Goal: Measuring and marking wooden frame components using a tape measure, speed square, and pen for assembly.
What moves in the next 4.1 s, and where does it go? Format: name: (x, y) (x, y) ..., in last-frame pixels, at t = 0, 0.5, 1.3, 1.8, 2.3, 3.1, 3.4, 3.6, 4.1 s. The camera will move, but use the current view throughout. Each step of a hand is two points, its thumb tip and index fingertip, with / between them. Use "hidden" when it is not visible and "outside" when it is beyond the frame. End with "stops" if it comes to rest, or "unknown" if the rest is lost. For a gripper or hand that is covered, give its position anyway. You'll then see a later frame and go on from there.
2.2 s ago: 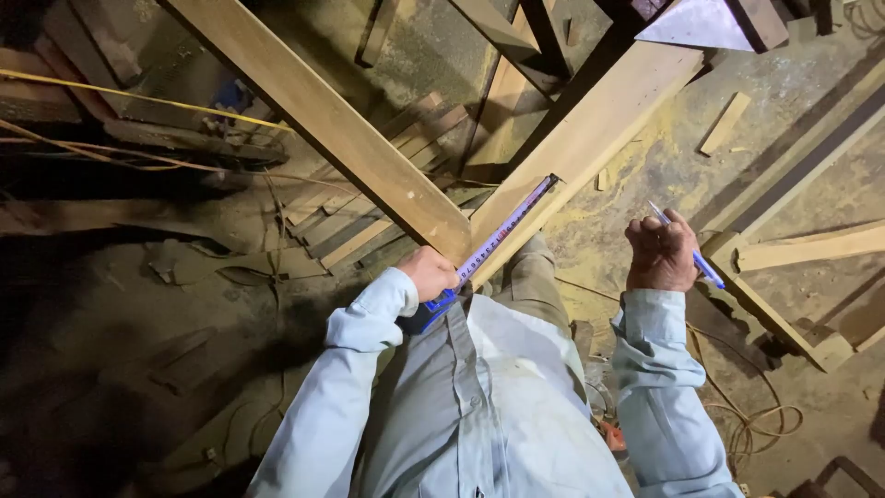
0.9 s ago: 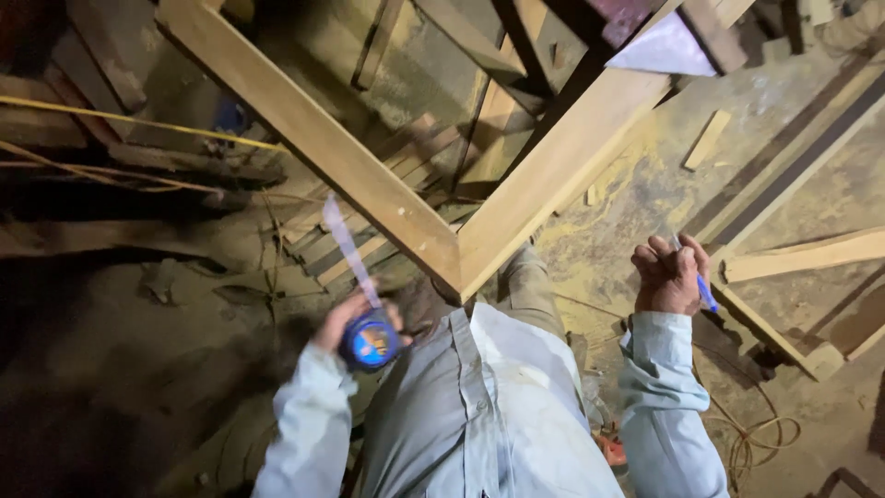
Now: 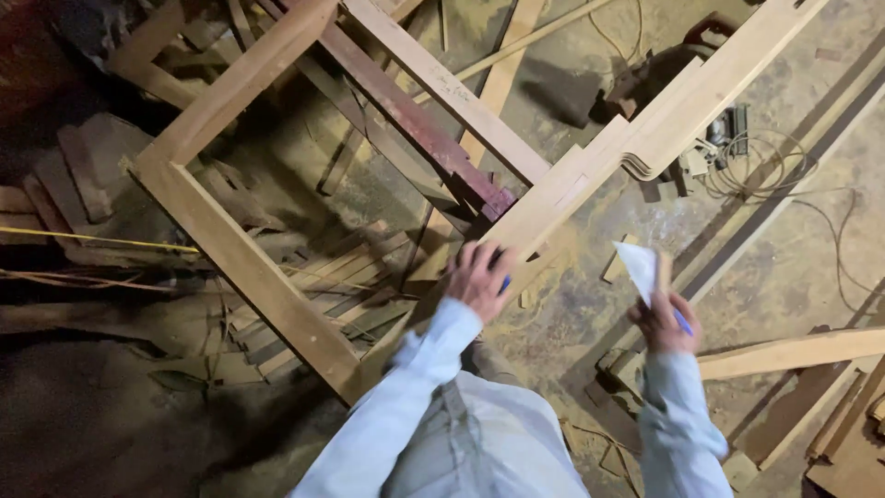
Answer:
blue and black tape measure: (502, 284) (503, 250) stops
triangular speed square with wooden base: (646, 271) (512, 384) (345, 388) (389, 401) (387, 386) (375, 382) (373, 384) (382, 379) (386, 375)
blue pen: (680, 318) (571, 390) (423, 429) (439, 424) (439, 402) (401, 388) stops
left hand: (506, 283)/(514, 252) (507, 392)/(503, 351) (364, 416)/(356, 395) (382, 429)/(370, 426) (421, 395)/(424, 391) (417, 389)/(421, 392) (417, 391)/(419, 391) (432, 389)/(429, 383) (441, 386)/(438, 375)
right hand: (655, 290)/(663, 288) (537, 393)/(521, 399) (399, 434)/(395, 425) (411, 418)/(410, 413) (418, 406)/(416, 406) (394, 420)/(383, 399) stops

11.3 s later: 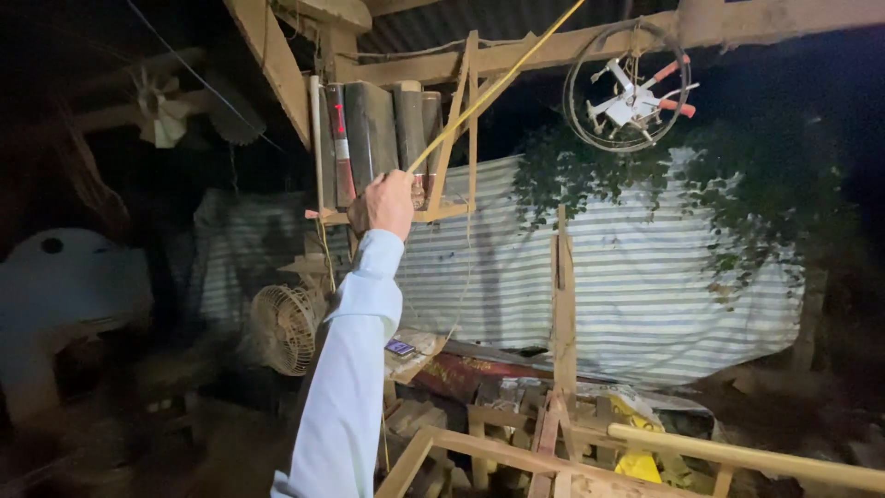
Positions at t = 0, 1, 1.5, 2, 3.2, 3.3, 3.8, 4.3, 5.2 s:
yellow electrical cord: (491, 91) (611, 149) (656, 191) hidden (339, 468) stops
left hand: (411, 175)/(405, 185) (510, 218)/(505, 224) (517, 246)/(518, 238) outside outside outside outside outside outside

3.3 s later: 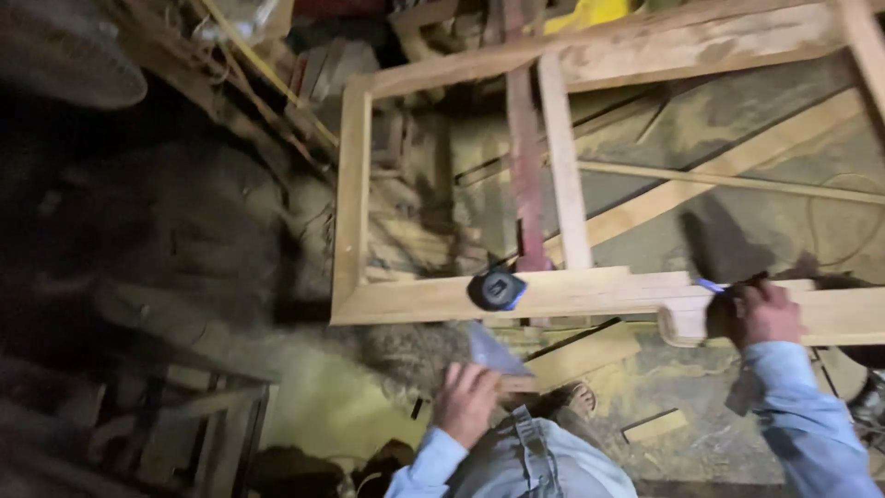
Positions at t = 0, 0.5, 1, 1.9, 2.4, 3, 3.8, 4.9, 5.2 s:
triangular speed square with wooden base: (495, 357) (348, 297) (349, 291) (333, 292) (328, 292) (332, 291) (334, 291) (346, 294) (348, 294)
blue pen: (714, 286) (554, 360) (357, 317) (255, 372) (271, 365) (277, 361) (277, 339) (333, 294) (314, 310)
left hand: (492, 387)/(497, 382) (357, 322)/(363, 320) (364, 328)/(366, 317) (269, 383)/(274, 381) (288, 374)/(295, 374) (298, 370)/(296, 378) (294, 347)/(298, 352) (348, 292)/(353, 291) (333, 299)/(338, 297)
right hand: (733, 307)/(740, 287) (550, 370)/(558, 355) (367, 320)/(365, 302) (355, 323)/(348, 304) (348, 324)/(344, 306) (348, 328)/(344, 309) (349, 327)/(345, 309) (365, 330)/(352, 310) (370, 335)/(354, 312)

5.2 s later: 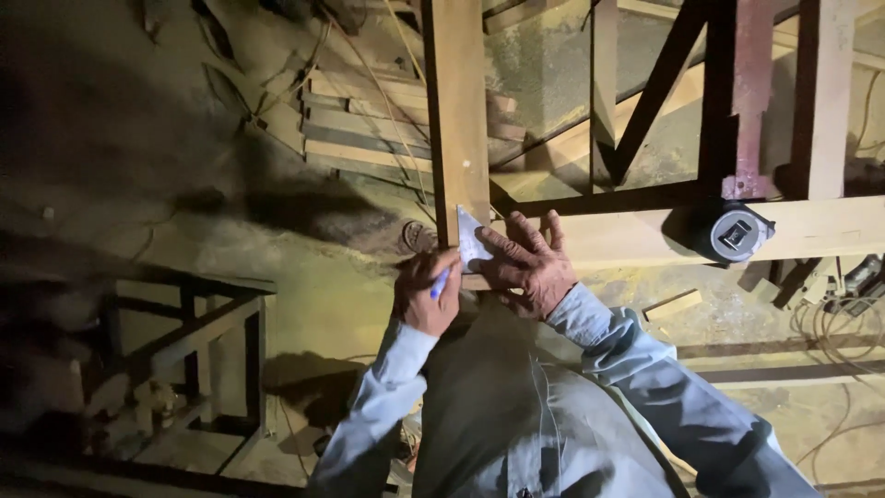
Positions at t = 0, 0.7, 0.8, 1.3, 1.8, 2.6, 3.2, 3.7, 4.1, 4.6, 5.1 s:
triangular speed square with wooden base: (470, 245) (472, 246) (470, 245) (472, 246) (567, 293) (545, 274) (481, 245) stops
blue pen: (441, 281) (427, 241) (430, 253) (424, 302) (431, 341) (477, 314) (442, 313) (433, 305) stops
left hand: (459, 258)/(461, 253) (443, 227)/(446, 218) (450, 245)/(451, 236) (446, 298)/(449, 297) (451, 335)/(454, 336) (472, 330)/(473, 332) (454, 324)/(454, 333) (451, 314)/(451, 319) (446, 309)/(447, 314) stops
right hand: (495, 294)/(475, 267) (490, 291)/(478, 267) (487, 292)/(476, 267) (487, 289)/(478, 268) (577, 333)/(573, 324) (551, 326)/(549, 305) (509, 280)/(522, 277) (495, 291)/(480, 260) (492, 296)/(476, 268) stops

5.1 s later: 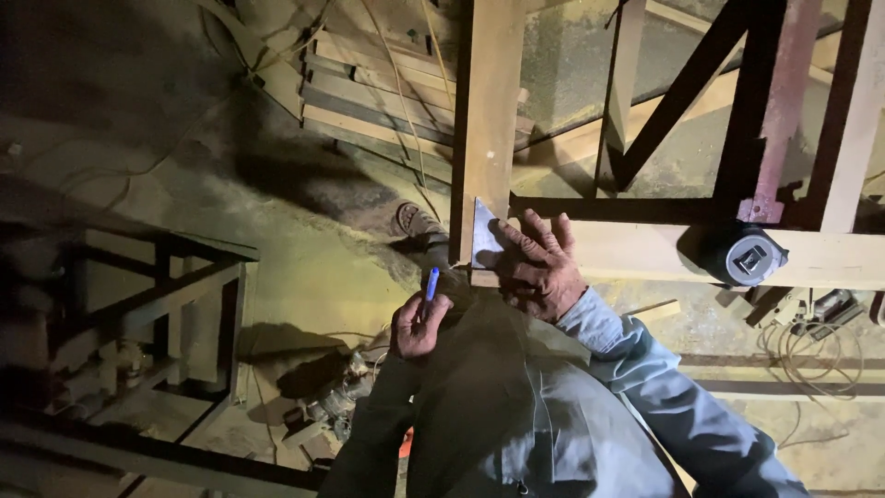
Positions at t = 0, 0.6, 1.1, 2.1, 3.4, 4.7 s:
blue pen: (430, 288) (429, 289) (418, 279) (406, 267) (447, 260) (440, 287)
left hand: (445, 298)/(448, 302) (446, 299)/(446, 304) (434, 291)/(439, 295) (432, 275)/(439, 275) (472, 230)/(474, 225) (472, 262)/(476, 259)

